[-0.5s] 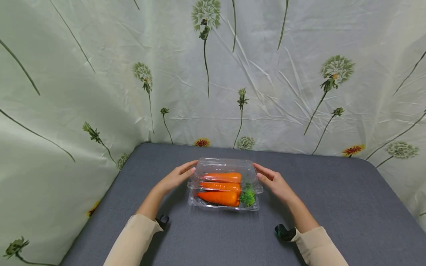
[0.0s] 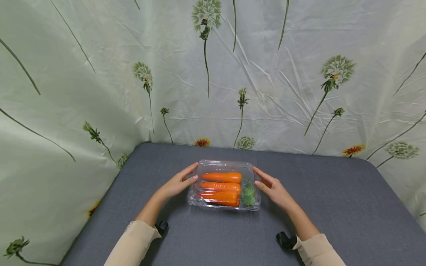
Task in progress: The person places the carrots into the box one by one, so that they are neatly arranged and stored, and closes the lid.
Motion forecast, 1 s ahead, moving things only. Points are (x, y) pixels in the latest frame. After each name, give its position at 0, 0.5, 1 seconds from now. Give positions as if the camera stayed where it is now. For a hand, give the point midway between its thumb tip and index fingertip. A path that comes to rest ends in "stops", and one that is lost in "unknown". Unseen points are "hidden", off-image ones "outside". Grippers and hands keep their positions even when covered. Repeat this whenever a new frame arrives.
left hand: (195, 171) (194, 176) (192, 185)
right hand: (253, 176) (253, 182) (252, 192)

